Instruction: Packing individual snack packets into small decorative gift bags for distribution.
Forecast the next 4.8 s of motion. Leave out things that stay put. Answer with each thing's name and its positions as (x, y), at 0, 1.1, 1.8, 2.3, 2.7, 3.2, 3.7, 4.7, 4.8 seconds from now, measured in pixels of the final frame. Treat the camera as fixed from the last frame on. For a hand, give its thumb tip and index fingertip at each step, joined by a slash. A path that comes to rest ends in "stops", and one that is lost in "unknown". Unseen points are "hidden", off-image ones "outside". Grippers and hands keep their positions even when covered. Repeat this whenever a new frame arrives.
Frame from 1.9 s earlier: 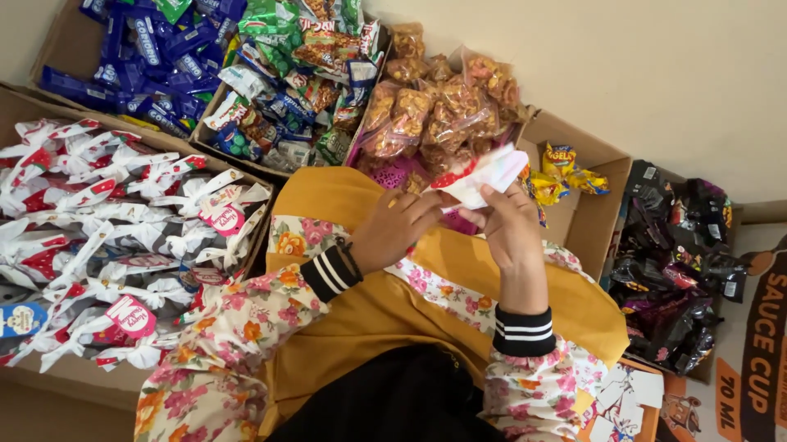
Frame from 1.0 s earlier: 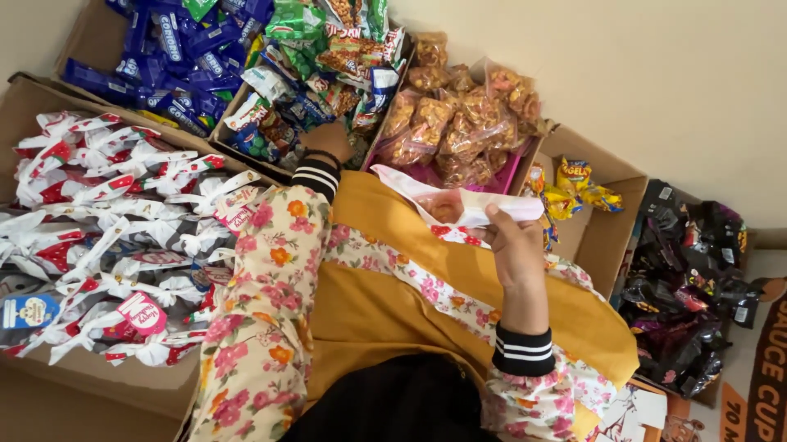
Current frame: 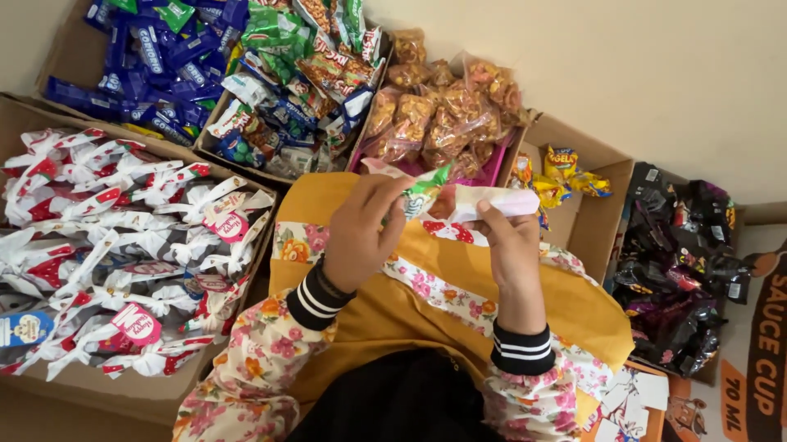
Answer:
white strawberry-print gift bag: (465, 209) (469, 225) (436, 213) (391, 174) (382, 169) (393, 172) (456, 235) (519, 302) (524, 313)
green Garuda snack packet: (421, 196) (428, 223) (408, 209) (373, 173) (364, 170) (372, 169) (438, 220) (506, 299) (515, 314)
blue wafer packet: hidden hidden hidden hidden hidden (179, 86) (416, 240) hidden hidden
left hand: (398, 200)/(414, 179) (433, 215)/(439, 191) (413, 222)/(397, 197) (131, 57)/(114, 43) (169, 110)/(165, 116) (169, 98)/(161, 97) (407, 242)/(403, 229) (503, 335)/(401, 283) (490, 340)/(424, 261)
right hand: (484, 206)/(486, 197) (467, 227)/(475, 200) (472, 202)/(467, 185) (449, 166)/(437, 150) (433, 154)/(419, 147) (453, 167)/(439, 162) (517, 238)/(502, 226) (609, 323)/(605, 311) (620, 327)/(614, 318)

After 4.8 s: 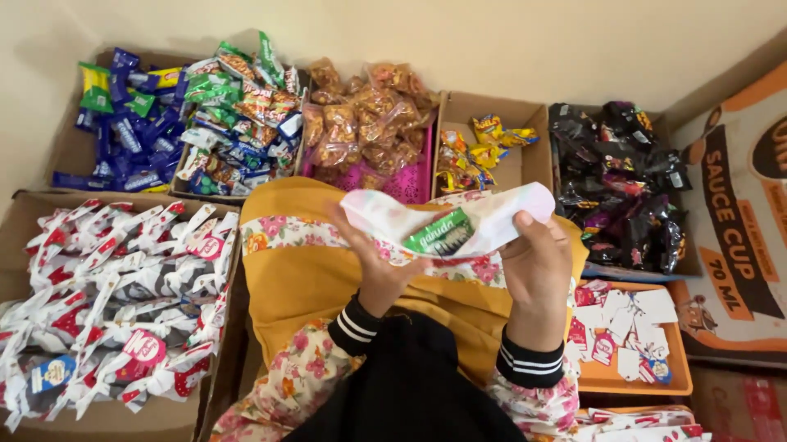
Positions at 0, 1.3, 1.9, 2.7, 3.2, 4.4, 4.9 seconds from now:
white strawberry-print gift bag: (449, 231) (491, 258) (495, 297) (524, 332) (508, 329) (543, 342) (548, 354)
green Garuda snack packet: (440, 233) hidden (513, 275) hidden hidden hidden (570, 344)
pink and white gift tag: hidden hidden hidden hidden hidden (666, 371) (692, 404)
left hand: (436, 268)/(358, 215) (473, 274)/(463, 248) (499, 289)/(491, 284) (530, 297)/(524, 301) (508, 284)/(510, 284) (549, 306)/(538, 317) (552, 321)/(529, 341)
right hand: (523, 214)/(517, 209) (564, 250)/(571, 235) (583, 288)/(583, 262) (591, 315)/(590, 315) (613, 323)/(609, 320) (697, 386)/(704, 385) (726, 402)/(738, 400)

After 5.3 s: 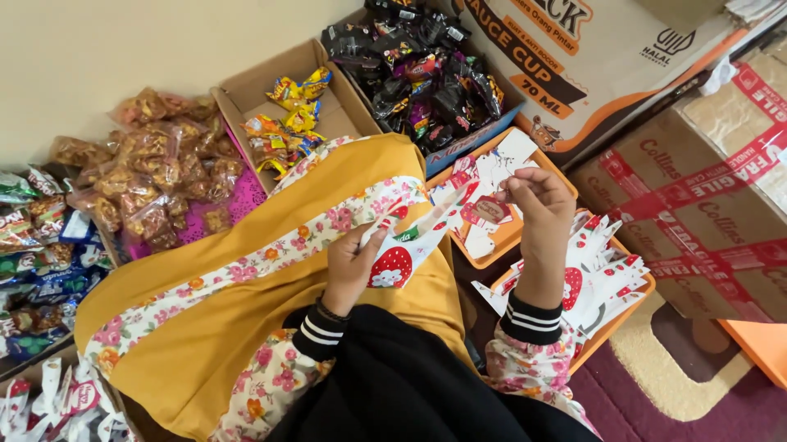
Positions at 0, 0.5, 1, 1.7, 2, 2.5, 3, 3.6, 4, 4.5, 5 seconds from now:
pink and white gift tag: (491, 209) (450, 203) (488, 209) hidden hidden hidden hidden hidden hidden hidden hidden
white-backed gift tag: hidden hidden hidden hidden hidden (450, 214) (480, 191) (493, 192) (488, 194) (462, 196) hidden
left hand: (382, 232)/(387, 233) (381, 235)/(385, 230) (377, 236)/(380, 231) (372, 228)/(369, 247) (373, 225)/(367, 254) (368, 225)/(363, 253) (369, 225)/(367, 250) (376, 229)/(379, 238) (378, 230)/(380, 229) (378, 235)/(381, 229) (433, 217)/(436, 200)
right hand: (514, 182)/(518, 175) (471, 186)/(472, 180) (468, 189)/(482, 181) (496, 176)/(490, 179) (485, 214)/(487, 208) (453, 237)/(462, 240) (499, 187)/(506, 180) (512, 169)/(518, 157) (506, 173)/(511, 149) (469, 197)/(466, 154) (440, 213)/(438, 174)

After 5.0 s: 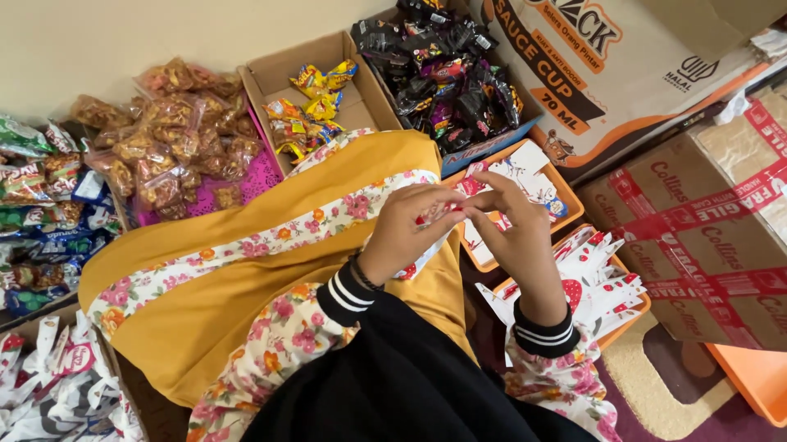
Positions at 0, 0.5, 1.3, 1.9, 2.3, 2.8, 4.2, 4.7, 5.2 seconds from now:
white strawberry-print gift bag: (422, 246) (423, 249) (408, 247) (411, 245) (403, 252) (390, 210) outside outside (133, 433)
white-backed gift tag: hidden hidden hidden hidden hidden (430, 181) hidden hidden outside
left hand: (462, 215)/(466, 198) (434, 236)/(432, 226) (398, 220)/(400, 211) (413, 241)/(412, 243) (412, 226)/(423, 218) (355, 191)/(368, 191) outside outside (160, 434)/outside
right hand: (468, 213)/(472, 174) (476, 210)/(488, 183) (443, 212)/(455, 200) (436, 215)/(433, 210) (428, 236)/(421, 226) (451, 216)/(441, 214) (396, 207)/(401, 199) unknown

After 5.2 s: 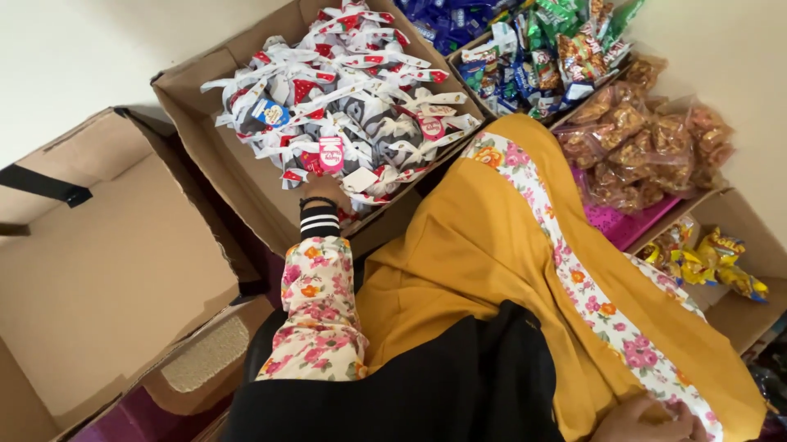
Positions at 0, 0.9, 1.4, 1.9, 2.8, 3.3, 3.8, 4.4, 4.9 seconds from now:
white strawberry-print gift bag: (344, 192) hidden hidden hidden hidden hidden hidden (339, 249) (339, 249)
white strawberry-print gift bag: outside outside outside outside outside outside outside (733, 386) (738, 332)
left hand: (347, 214)/(333, 191) (554, 293)/(564, 274) (528, 286)/(533, 267) (517, 280)/(523, 264) outside (640, 422)/(672, 401) (676, 380)/(720, 364) (675, 326)/(681, 319) (642, 341)/(662, 312)
right hand: (657, 401)/(677, 403) outside outside outside outside outside (623, 407)/(619, 411) (662, 366)/(663, 374) (635, 326)/(639, 338)

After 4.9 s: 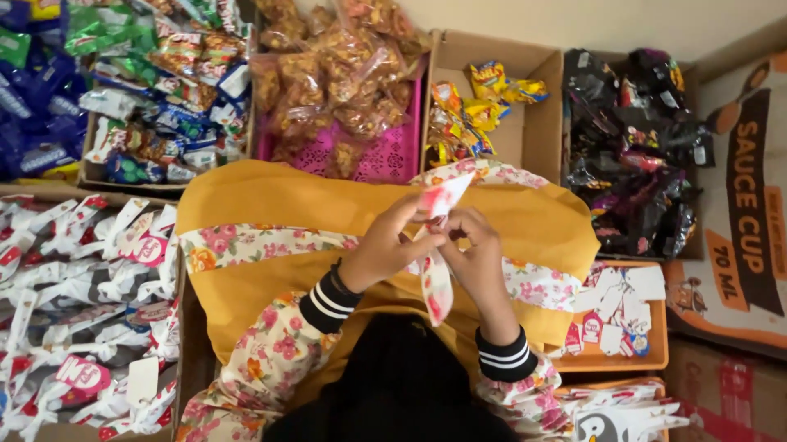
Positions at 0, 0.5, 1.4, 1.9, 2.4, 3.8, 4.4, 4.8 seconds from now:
white strawberry-print gift bag: (438, 221) (384, 213) (254, 102) (269, 111) (283, 111) (340, 125) (338, 124) (320, 147)
clear packet of brown crackers: hidden hidden (347, 166) (358, 174) (422, 94) (372, 167) hidden hidden
left hand: (441, 238)/(439, 197) (401, 229)/(387, 175) (289, 141)/(229, 87) (299, 144)/(236, 84) (315, 137)/(281, 78) (357, 175)/(389, 109) (351, 163)/(365, 76) (368, 175)/(383, 120)
right hand: (429, 228)/(439, 235) (422, 210)/(424, 223) (353, 169)/(353, 131) (339, 188)/(368, 165) (437, 99)/(447, 83) (368, 170)/(359, 159) (404, 168)/(388, 154) (366, 148)/(375, 98)

